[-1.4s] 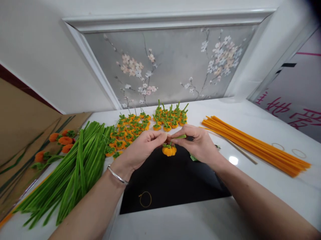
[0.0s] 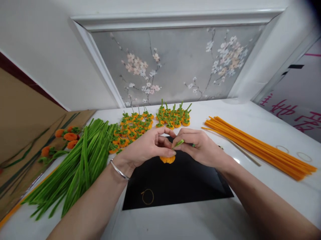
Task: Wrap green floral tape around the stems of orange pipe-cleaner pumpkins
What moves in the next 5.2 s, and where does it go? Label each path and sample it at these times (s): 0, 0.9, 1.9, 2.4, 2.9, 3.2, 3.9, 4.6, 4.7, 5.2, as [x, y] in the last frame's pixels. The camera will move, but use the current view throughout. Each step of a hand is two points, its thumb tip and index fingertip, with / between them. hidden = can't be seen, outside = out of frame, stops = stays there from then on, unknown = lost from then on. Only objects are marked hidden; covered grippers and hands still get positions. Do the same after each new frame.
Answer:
orange pipe-cleaner pumpkin with green stem: [168, 158] [172, 149] [172, 152] [169, 155] [168, 152] [168, 153] [171, 153] [169, 149] stops
left hand: [177, 155]/[177, 139] [176, 142]/[178, 134] [177, 150]/[180, 140] [177, 148]/[174, 145] [176, 145]/[169, 146] [177, 144]/[171, 146] [178, 143]/[178, 129] [175, 140]/[174, 143] [175, 139]/[173, 144] [173, 136]/[172, 142]
right hand: [176, 146]/[173, 151] [178, 137]/[183, 143] [176, 143]/[178, 149] [178, 143]/[177, 148] [178, 141]/[176, 145] [177, 142]/[176, 141] [180, 141]/[175, 139] [178, 139]/[173, 130] stops

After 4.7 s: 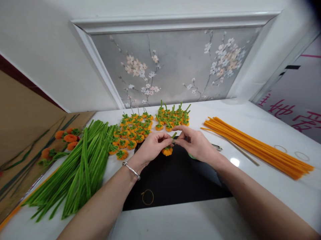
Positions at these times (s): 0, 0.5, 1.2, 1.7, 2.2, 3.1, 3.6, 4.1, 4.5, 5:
orange pipe-cleaner pumpkin with green stem: [168, 150] [167, 148] [155, 144] [155, 147] [162, 153] [165, 152] [165, 155] [165, 153] [166, 155] [168, 155]
roll of green floral tape: [194, 157] [194, 157] [200, 150] [202, 150] hidden hidden hidden hidden hidden hidden
left hand: [174, 139]/[173, 145] [173, 137]/[171, 143] [162, 134]/[161, 137] [164, 138]/[162, 142] [173, 141]/[170, 150] [175, 147]/[177, 134] [174, 150]/[182, 135] [175, 147]/[175, 138] [175, 148]/[176, 138] [178, 151]/[177, 145]
right hand: [177, 141]/[172, 131] [177, 140]/[173, 130] [199, 144]/[191, 147] [190, 137]/[181, 131] [170, 144]/[170, 139] [175, 140]/[171, 143] [173, 144]/[176, 150] [174, 142]/[177, 148] [174, 142]/[173, 148] [176, 140]/[181, 146]

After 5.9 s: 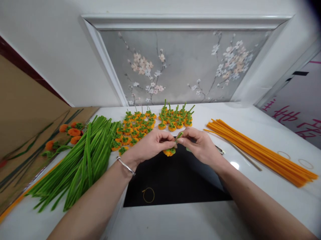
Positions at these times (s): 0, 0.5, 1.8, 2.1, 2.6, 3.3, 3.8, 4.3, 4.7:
left hand: [178, 144]/[175, 150] [182, 146]/[178, 140] [178, 146]/[179, 137] [183, 149]/[181, 138] [179, 146]/[180, 136] [179, 146]/[181, 138] [178, 146]/[179, 138] [181, 147]/[181, 140] [177, 147]/[178, 139]
right hand: [178, 139]/[184, 145] [177, 139]/[184, 145] [178, 142]/[178, 144] [180, 139]/[183, 143] [179, 141]/[180, 143] [179, 140]/[180, 144] [180, 141]/[176, 145] stops

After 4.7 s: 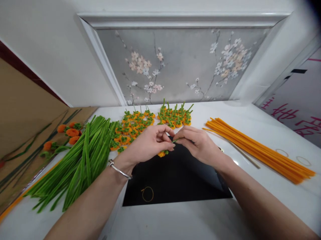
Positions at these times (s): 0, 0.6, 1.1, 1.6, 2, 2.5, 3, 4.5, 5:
left hand: [175, 147]/[176, 138] [175, 144]/[175, 150] [174, 144]/[177, 139] [174, 145]/[174, 143] [176, 148]/[177, 141] [176, 144]/[176, 139] [174, 142]/[176, 145] [173, 145]/[174, 149] [178, 147]/[178, 144]

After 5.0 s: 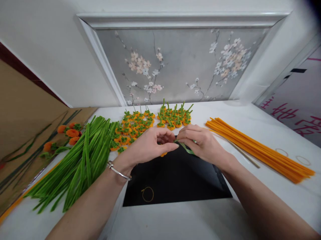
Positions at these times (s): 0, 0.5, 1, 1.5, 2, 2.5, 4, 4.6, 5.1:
orange pipe-cleaner pumpkin with green stem: [164, 154] [161, 160] [161, 160] [164, 163] [166, 165] [168, 168] [170, 164] [176, 165] [175, 169]
metal thread snips: hidden hidden [212, 142] [212, 133] [181, 164] [183, 164] [191, 167] stops
left hand: [178, 147]/[178, 145] [178, 148]/[178, 145] [176, 143]/[174, 146] [172, 145]/[169, 144] [176, 147]/[172, 147] [177, 149]/[175, 149] [181, 146]/[177, 128] [188, 150]/[185, 135] [190, 153]/[189, 136]
right hand: [180, 139]/[177, 144] [181, 141]/[180, 145] [200, 129]/[198, 127] [209, 138]/[208, 142] [181, 152]/[174, 163] [182, 148]/[176, 161] [178, 142]/[177, 145] [186, 142]/[187, 147] [188, 143]/[187, 150]

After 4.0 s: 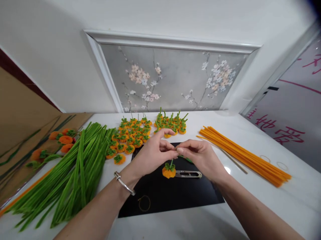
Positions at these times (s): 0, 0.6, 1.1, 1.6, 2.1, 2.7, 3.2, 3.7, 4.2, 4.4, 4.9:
orange pipe-cleaner pumpkin with green stem: [169, 171] [174, 172] [173, 176] [169, 174] [170, 173] [168, 175] [168, 174] [164, 173] [164, 175] [164, 173] [171, 140]
left hand: [179, 153]/[175, 136] [186, 158]/[182, 143] [187, 160]/[186, 145] [187, 162]/[187, 148] [187, 163]/[185, 147] [185, 158]/[188, 153] [187, 161]/[185, 153] [184, 157]/[182, 150] [185, 163]/[183, 153] [183, 162]/[183, 153] [183, 151]/[184, 144]
right hand: [176, 149]/[176, 153] [183, 149]/[184, 155] [185, 151]/[184, 158] [185, 152]/[185, 159] [186, 151]/[187, 158] [187, 152]/[188, 161] [186, 153]/[186, 161] [196, 141]/[195, 152] [180, 155]/[186, 167] [180, 156]/[185, 165] [187, 142]/[189, 155]

